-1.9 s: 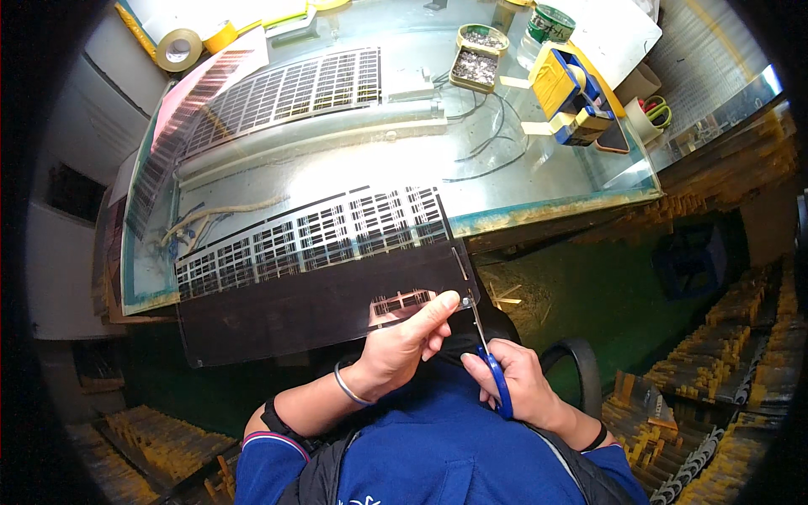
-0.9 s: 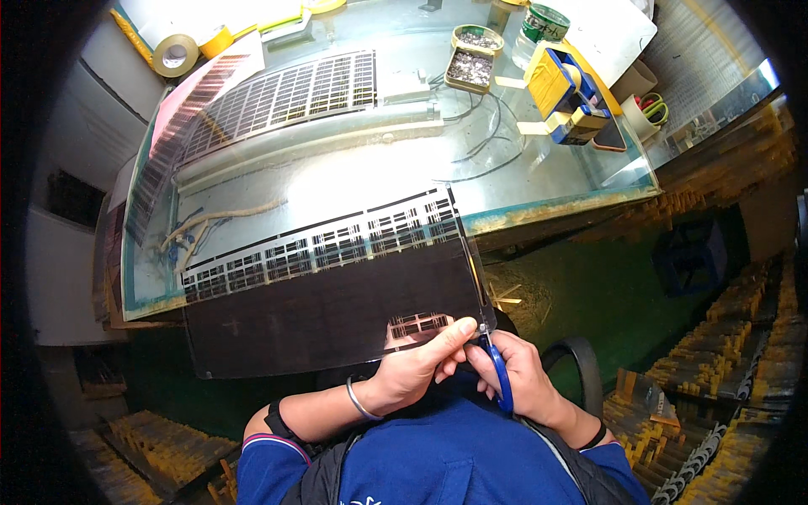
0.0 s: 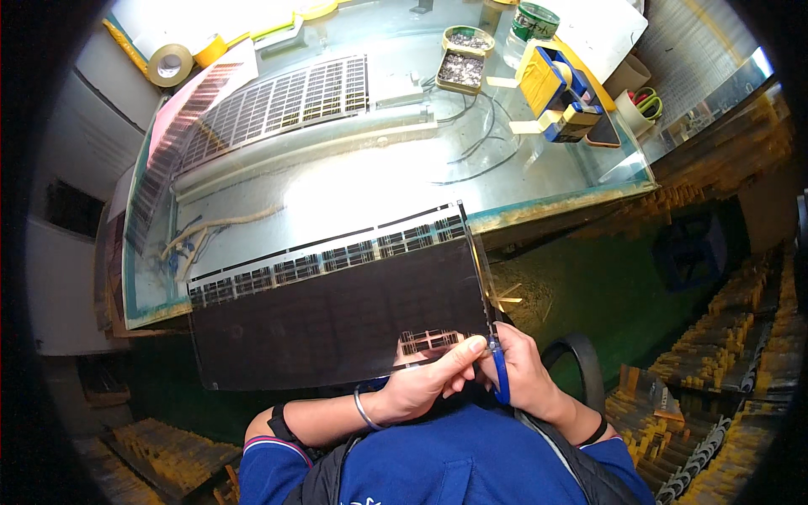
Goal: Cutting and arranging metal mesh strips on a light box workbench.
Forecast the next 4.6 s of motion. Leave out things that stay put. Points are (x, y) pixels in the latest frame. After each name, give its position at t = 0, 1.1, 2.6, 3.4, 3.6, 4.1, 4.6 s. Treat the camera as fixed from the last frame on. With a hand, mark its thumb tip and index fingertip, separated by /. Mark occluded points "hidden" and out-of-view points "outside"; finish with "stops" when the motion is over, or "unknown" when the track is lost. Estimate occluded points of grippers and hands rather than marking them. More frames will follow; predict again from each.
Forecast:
blue-handled scissors: (494, 338) (562, 272) (571, 268) (537, 271) (524, 275) (500, 337) (492, 334)
black grid-patterned film sheet: (341, 303) (336, 278) (169, 145) hidden hidden hidden hidden
black grid-patterned film sheet: (275, 106) (275, 106) (275, 106) (302, 237) (308, 243) (321, 243) (321, 242)
left hand: (475, 342)/(477, 357) (401, 350)/(409, 345) (130, 219)/(126, 223) (333, 282)/(313, 229) (380, 339)/(381, 314) (450, 269)/(463, 268) (449, 270)/(457, 265)
right hand: (473, 352)/(491, 358) (513, 303)/(523, 291) (547, 282)/(544, 281) (508, 282)/(501, 287) (511, 291)/(490, 300) (531, 345)/(474, 384) (515, 338)/(476, 385)

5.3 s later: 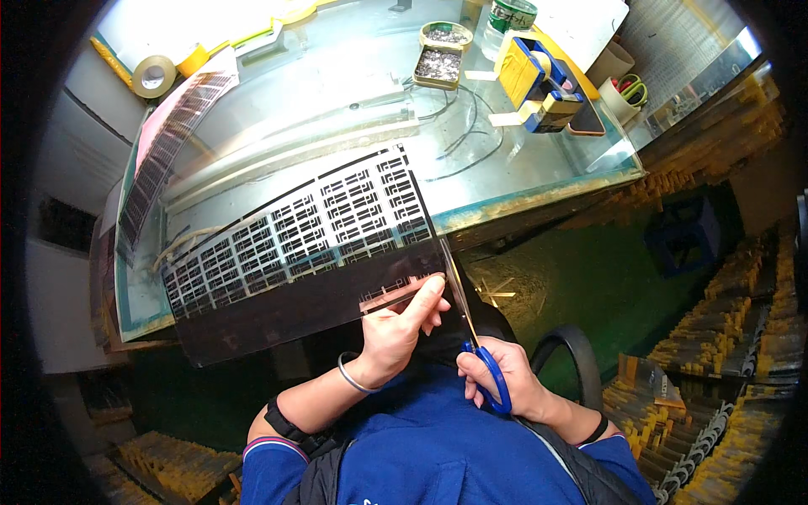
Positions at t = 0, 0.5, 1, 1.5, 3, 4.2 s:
black grid-patterned film sheet: (306, 259) (306, 267) (312, 281) (322, 291) (287, 268) (297, 281)
left hand: (436, 284)/(440, 281) (439, 300)/(445, 304) (446, 318)/(453, 319) (455, 337)/(463, 333) (399, 280)/(409, 291) (429, 292)/(427, 304)
right hand: (458, 358)/(468, 377) (458, 356)/(471, 375) (461, 352)/(469, 373) (466, 341)/(463, 361) (478, 361)/(486, 378) (452, 361)/(479, 377)

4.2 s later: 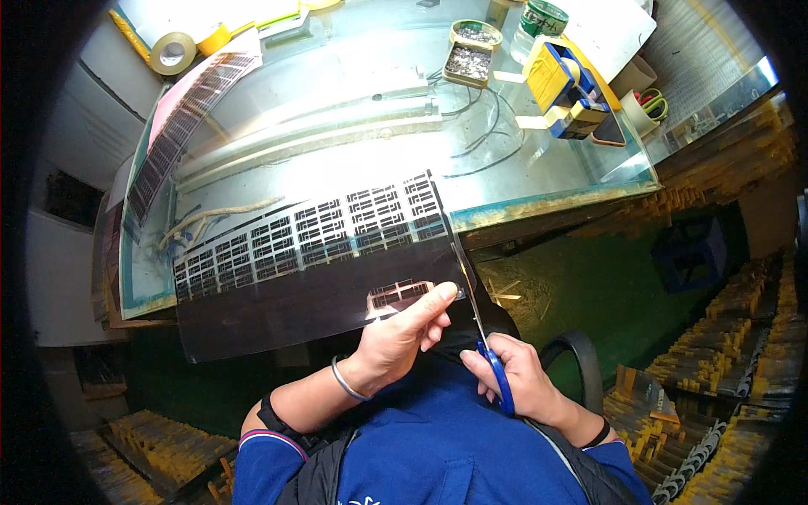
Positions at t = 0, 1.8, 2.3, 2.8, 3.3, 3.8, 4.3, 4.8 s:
blue-handled scissors: (484, 341) (494, 337) (489, 334) (556, 294) (542, 294) (532, 300) (504, 315) (507, 317)
black grid-patterned film sheet: (316, 268) (337, 293) (331, 275) (279, 232) (203, 196) (295, 228) (321, 226) (326, 227)
left hand: (449, 287)/(445, 300) (475, 335)/(475, 351) (465, 323)/(465, 341) (240, 345)/(238, 366) (223, 222)/(197, 186) (428, 320)/(418, 279) (452, 253)/(461, 252) (459, 254)/(467, 251)
right hand: (464, 359)/(489, 376) (475, 350)/(489, 356) (475, 344)/(486, 362) (542, 297)/(529, 320) (526, 299)/(517, 322) (523, 317)/(502, 336) (527, 326)/(486, 373) (533, 319)/(493, 377)

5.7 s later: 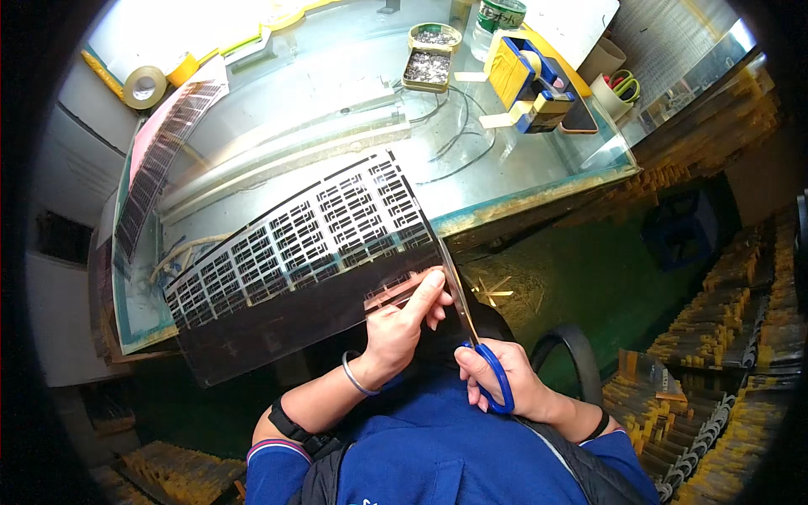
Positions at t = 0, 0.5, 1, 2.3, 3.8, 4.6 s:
black grid-patterned film sheet: (306, 265) (303, 270) (309, 284) (323, 308) (293, 272) (299, 285)
left hand: (435, 279)/(444, 274) (432, 294)/(442, 295) (434, 310)/(444, 311) (455, 347)/(463, 348) (398, 289)/(412, 298) (422, 294)/(425, 302)
right hand: (459, 353)/(466, 378) (456, 360)/(473, 379) (457, 359)/(471, 380) (473, 340)/(467, 367) (482, 365)/(490, 383) (455, 366)/(475, 384)

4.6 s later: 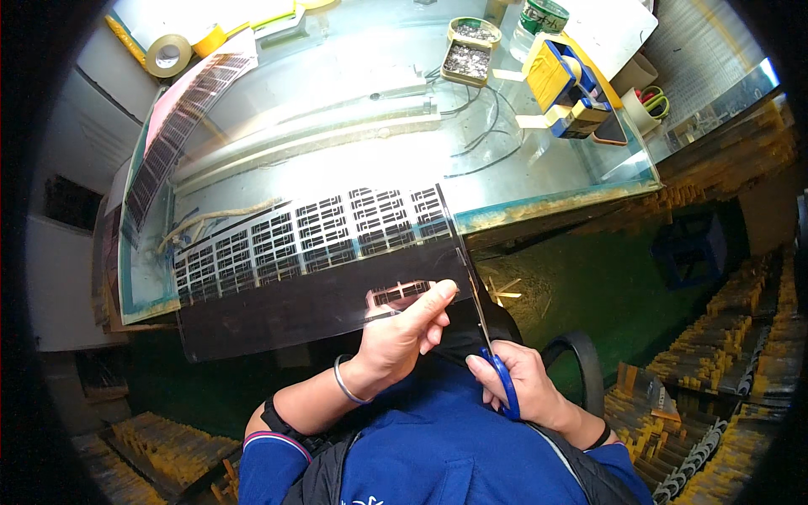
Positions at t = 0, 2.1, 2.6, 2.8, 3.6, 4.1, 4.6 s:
blue-handled scissors: (487, 343) (502, 338) (502, 337) (504, 335) (609, 230) (601, 220) (591, 215)
black grid-patterned film sheet: (318, 268) (343, 291) (343, 289) (331, 271) (373, 274) (392, 232) (384, 238)
left hand: (446, 287)/(448, 296) (479, 340)/(477, 362) (478, 335)/(477, 355) (458, 311)/(460, 328) (497, 373)/(487, 389) (286, 292)/(306, 309) (309, 291)/(292, 254)
right hand: (470, 363)/(487, 382) (481, 352)/(489, 358) (479, 351)/(492, 362) (486, 352)/(495, 372) (566, 245)/(577, 244) (550, 253)/(568, 248) (545, 246)/(562, 243)

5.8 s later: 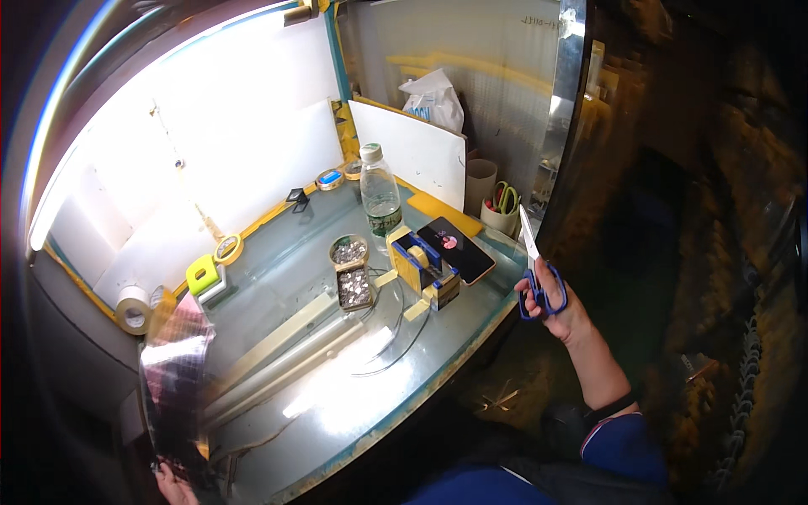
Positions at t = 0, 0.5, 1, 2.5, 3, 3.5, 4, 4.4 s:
blue-handled scissors: (535, 265) (516, 267) (499, 276) stops
stack of grid-patterned film sheets: (176, 390) (176, 390) (176, 390) (176, 390) (176, 390) (178, 414) (194, 402) (210, 405)
left hand: (160, 461)/(159, 458) (167, 462)/(148, 459) outside outside outside (182, 456)/(153, 437) (194, 443)/(168, 430) (198, 445)/(186, 432)
right hand: (543, 259)/(525, 285) (522, 270)/(542, 278) (547, 249)/(547, 240) (464, 360)/(461, 356) (461, 360)/(459, 356) (455, 354)/(457, 353) (404, 356)/(404, 354) (345, 378)/(336, 348)

